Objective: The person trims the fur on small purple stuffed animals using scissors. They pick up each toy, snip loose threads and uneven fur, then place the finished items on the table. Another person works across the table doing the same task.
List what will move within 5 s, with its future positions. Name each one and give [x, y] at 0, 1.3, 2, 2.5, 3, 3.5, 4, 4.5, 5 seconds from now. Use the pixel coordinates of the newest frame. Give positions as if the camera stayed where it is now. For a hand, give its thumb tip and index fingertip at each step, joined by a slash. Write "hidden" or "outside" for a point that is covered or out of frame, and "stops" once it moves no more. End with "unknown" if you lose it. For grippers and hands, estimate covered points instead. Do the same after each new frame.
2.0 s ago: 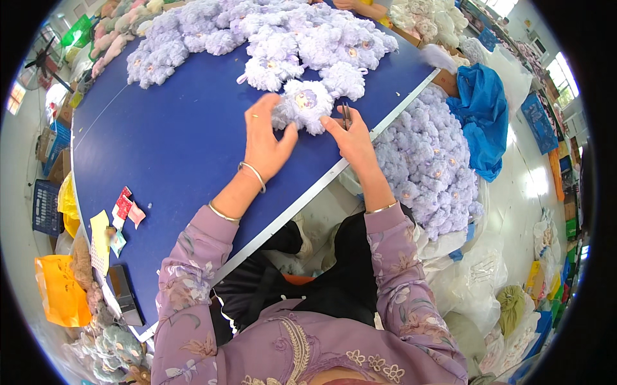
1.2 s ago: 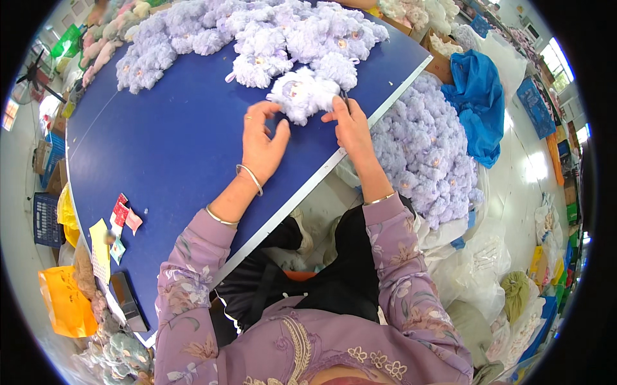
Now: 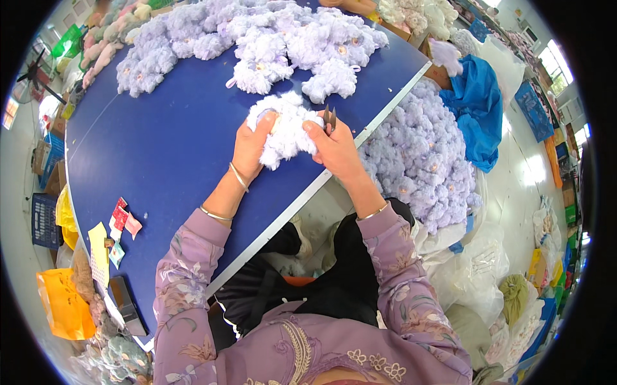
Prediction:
small thread snips with pink cord: [330, 118] [319, 104] [343, 91] [356, 102] [327, 111] [317, 110] [346, 104] stops
purple plush toy: [330, 81] [278, 117] [290, 109] [484, 159] hidden hidden hidden hidden hidden
purple plush toy: [260, 73] [260, 73] [260, 73] [271, 75] [301, 111] [288, 119] [490, 162] hidden hidden
purple plush toy: [261, 46] [261, 46] [261, 46] [261, 46] [261, 46] [261, 46] [265, 48] [310, 110] [320, 107]
left hand: [274, 115]/[279, 110] [269, 114]/[269, 102] [252, 108]/[266, 105] [268, 88]/[254, 68] [293, 129]/[287, 87] [265, 98]/[279, 102] [288, 78]/[277, 49] [290, 103]/[295, 100] [313, 137]/[314, 140]
right hand: [308, 123]/[310, 124] [309, 112]/[308, 121] [322, 97]/[322, 99] [340, 101]/[336, 104] [307, 125]/[309, 117] [299, 129]/[296, 129] [329, 109]/[323, 108] [311, 119]/[315, 103] [321, 105]/[320, 104]

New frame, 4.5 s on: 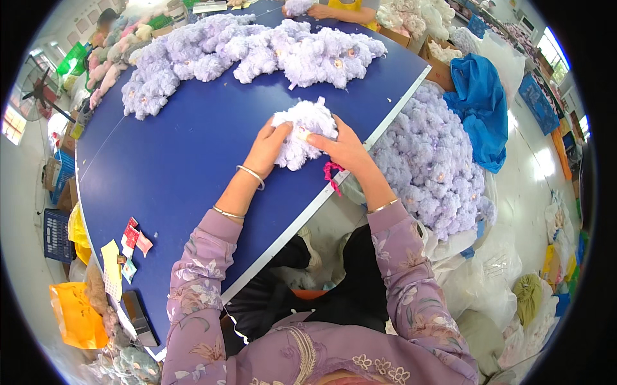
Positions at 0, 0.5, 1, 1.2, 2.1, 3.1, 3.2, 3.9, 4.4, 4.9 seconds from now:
small thread snips with pink cord: [343, 119] [342, 117] [401, 104] [357, 115] [339, 124] [371, 106] [407, 109] [346, 82] [308, 145] [332, 115]
purple plush toy: [303, 133] [310, 132] [459, 71] [464, 132] hidden hidden hidden hidden hidden hidden
purple plush toy: [305, 65] [305, 65] [305, 65] [305, 65] [300, 140] [311, 111] [399, 56] hidden hidden hidden
purple plush toy: [339, 66] [339, 66] [339, 66] [339, 66] [339, 66] [339, 66] [339, 66] [338, 68] [281, 116] [286, 123]
left hand: [289, 123]/[295, 118] [313, 155]/[315, 158] [296, 110]/[302, 106] [308, 87]/[293, 66] [280, 119]/[296, 119] [265, 111]/[282, 109] [261, 110]/[279, 112] [286, 122]/[294, 120] [276, 115]/[281, 107] [280, 126]/[288, 112]
right hand: [310, 138]/[315, 120] [319, 123]/[319, 121] [417, 96]/[379, 84] [340, 119]/[335, 122] [325, 128]/[322, 130] [349, 109]/[352, 115] [418, 88]/[406, 90] [338, 84]/[348, 80] [289, 145]/[302, 144] [310, 119]/[311, 122]

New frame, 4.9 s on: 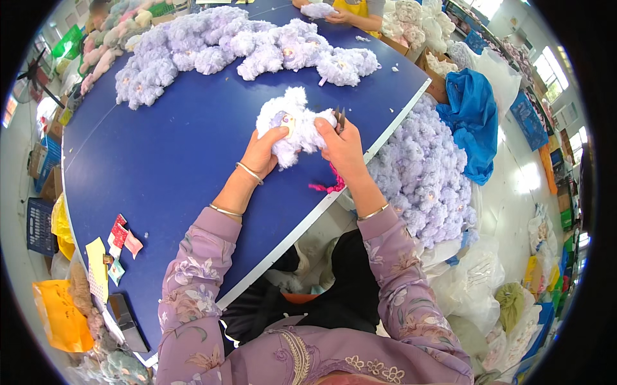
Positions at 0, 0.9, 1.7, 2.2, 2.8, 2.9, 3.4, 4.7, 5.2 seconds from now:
small thread snips with pink cord: [339, 120] [352, 121] [334, 123] [347, 132] [328, 136] [332, 133] [352, 122] [318, 143] [326, 142]
purple plush toy: [260, 62] [267, 64] [301, 135] [291, 123] [293, 126] stops
left hand: [285, 127]/[292, 114] [264, 81]/[253, 69] [311, 159]/[314, 163] [296, 139]/[306, 154] [298, 141]/[307, 151] [298, 136]/[307, 143] [291, 131]/[297, 125] stops
right hand: [318, 123]/[317, 125] [336, 121]/[333, 125] [317, 127]/[312, 130] [323, 129]/[328, 126] [314, 138]/[314, 134] [318, 138]/[317, 140] [331, 128]/[324, 133] [311, 147]/[318, 150] [317, 141]/[323, 143]

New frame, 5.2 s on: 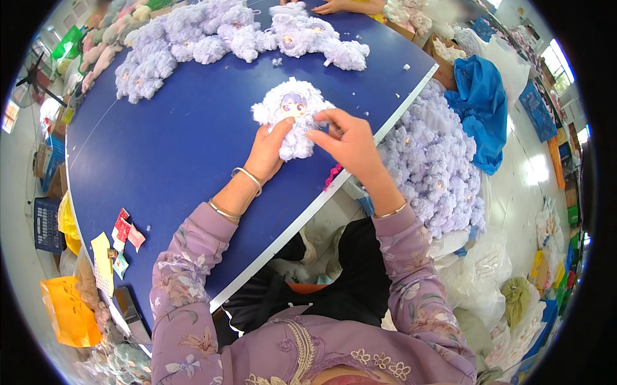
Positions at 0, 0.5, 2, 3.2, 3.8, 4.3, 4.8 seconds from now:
small thread snips with pink cord: [328, 128] hidden [351, 129] [353, 113] hidden hidden [424, 117]
purple plush toy: [293, 115] [423, 59] hidden hidden hidden hidden hidden
purple plush toy: hidden hidden [249, 83] [274, 122] [310, 131] [327, 136] hidden
purple plush toy: hidden hidden [273, 64] [307, 88] stops
purple plush toy: hidden hidden [219, 104] [228, 127] stops
left hand: [291, 120]/[300, 114] [386, 93]/[374, 62] [236, 50]/[234, 48] [274, 75]/[269, 60] [295, 130]/[306, 119] [326, 155]/[327, 142] [364, 96]/[365, 67]
right hand: [318, 128]/[325, 129] [338, 113]/[334, 114] [340, 126]/[335, 137] [343, 105]/[332, 112] [337, 105]/[320, 109] [336, 130]/[331, 123] [418, 104]/[406, 105]

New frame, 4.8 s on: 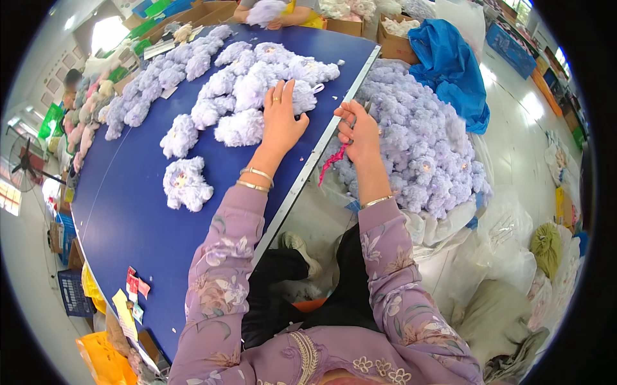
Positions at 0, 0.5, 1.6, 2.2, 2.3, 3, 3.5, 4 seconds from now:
small thread snips with pink cord: [365, 110] [355, 106] [324, 114] [321, 125] [317, 125] [329, 120] [295, 138] [305, 135]
purple plush toy: [299, 96] [315, 124] hidden hidden hidden hidden hidden hidden
purple plush toy: [241, 128] [241, 128] [289, 128] [287, 122] [288, 124] [446, 127] hidden hidden
purple plush toy: [187, 183] [187, 183] [187, 183] [187, 183] [187, 183] [193, 183] [269, 145] [278, 140]
left hand: [301, 112]/[291, 85] [329, 138]/[333, 140] [279, 116]/[284, 111] [280, 111]/[282, 104] [279, 112]/[280, 105] [199, 176]/[180, 159] [269, 133]/[248, 122] [274, 126]/[276, 122]
right hand: [354, 99]/[344, 105] [338, 107]/[336, 110] [318, 114]/[315, 126] [304, 136]/[311, 144] [298, 143]/[304, 146] [314, 119]/[308, 125] [273, 153]/[275, 143] [288, 153]/[284, 147]

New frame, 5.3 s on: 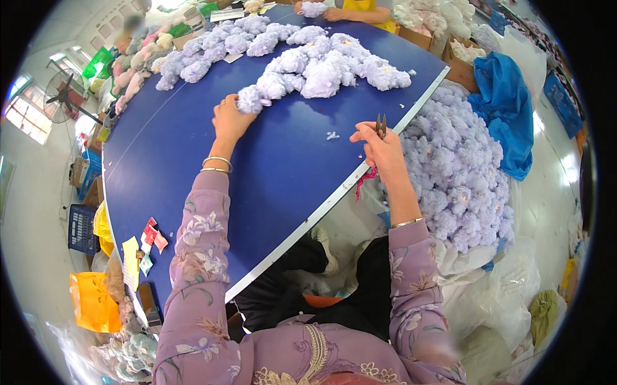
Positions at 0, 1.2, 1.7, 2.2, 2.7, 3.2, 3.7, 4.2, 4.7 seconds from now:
small thread snips with pink cord: [381, 127] [418, 128] [400, 122] [393, 126] [415, 126] [375, 126] [376, 129] [396, 127] [413, 126]
purple plush toy: [251, 99] [488, 74] hidden hidden hidden hidden hidden hidden hidden
purple plush toy: [321, 79] [330, 78] [348, 101] [350, 118] [498, 102] hidden hidden hidden hidden
purple plush toy: [276, 85] [276, 85] [276, 85] [276, 85] [287, 74] [333, 111] [345, 121] [346, 137] hidden
left hand: [254, 111]/[235, 97] [331, 85]/[313, 65] [337, 90]/[346, 84] [350, 113]/[346, 102] [291, 79]/[273, 62] [325, 116]/[329, 100] [348, 123]/[347, 116] [347, 122]/[346, 118] [344, 86]/[344, 68]
right hand: [364, 126]/[360, 129] [417, 113]/[403, 105] [383, 115]/[381, 117] [375, 123]/[374, 130] [414, 114]/[404, 115] [357, 125]/[360, 121] [349, 133]/[354, 116] [360, 135]/[358, 136] [398, 117]/[390, 121]

